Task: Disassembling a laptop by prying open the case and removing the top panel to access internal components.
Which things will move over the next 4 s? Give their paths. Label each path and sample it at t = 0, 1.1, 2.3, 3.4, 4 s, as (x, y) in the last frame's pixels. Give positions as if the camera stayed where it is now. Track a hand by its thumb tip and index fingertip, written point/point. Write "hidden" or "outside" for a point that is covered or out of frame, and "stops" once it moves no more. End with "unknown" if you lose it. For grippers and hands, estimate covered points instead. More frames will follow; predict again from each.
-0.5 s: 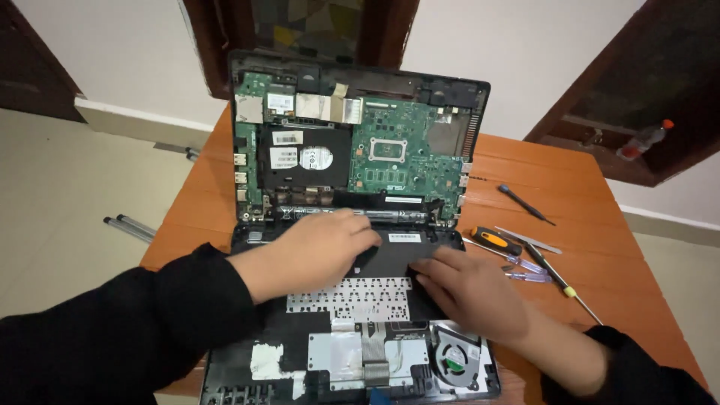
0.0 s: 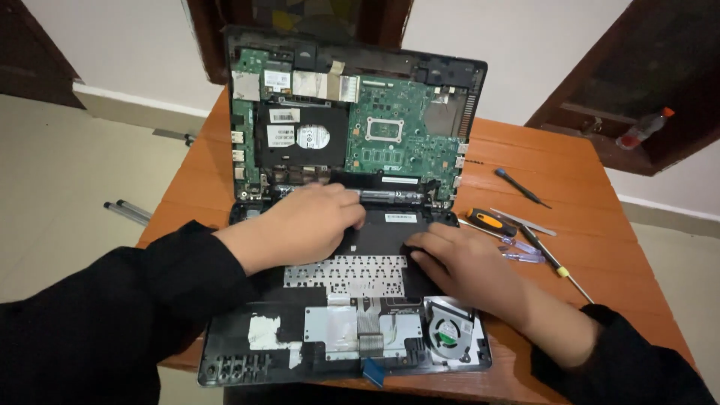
opened black laptop: (349, 205) (349, 205) (348, 203) (342, 209) (341, 217)
left hand: (341, 228)/(354, 230) (384, 313)/(398, 298) (224, 90)/(243, 89) (224, 97)/(247, 106) (229, 110)/(245, 116)
right hand: (410, 256)/(407, 246) (415, 254)/(409, 243) (412, 252)/(406, 238) (447, 232)/(417, 218) (548, 231)/(518, 177)

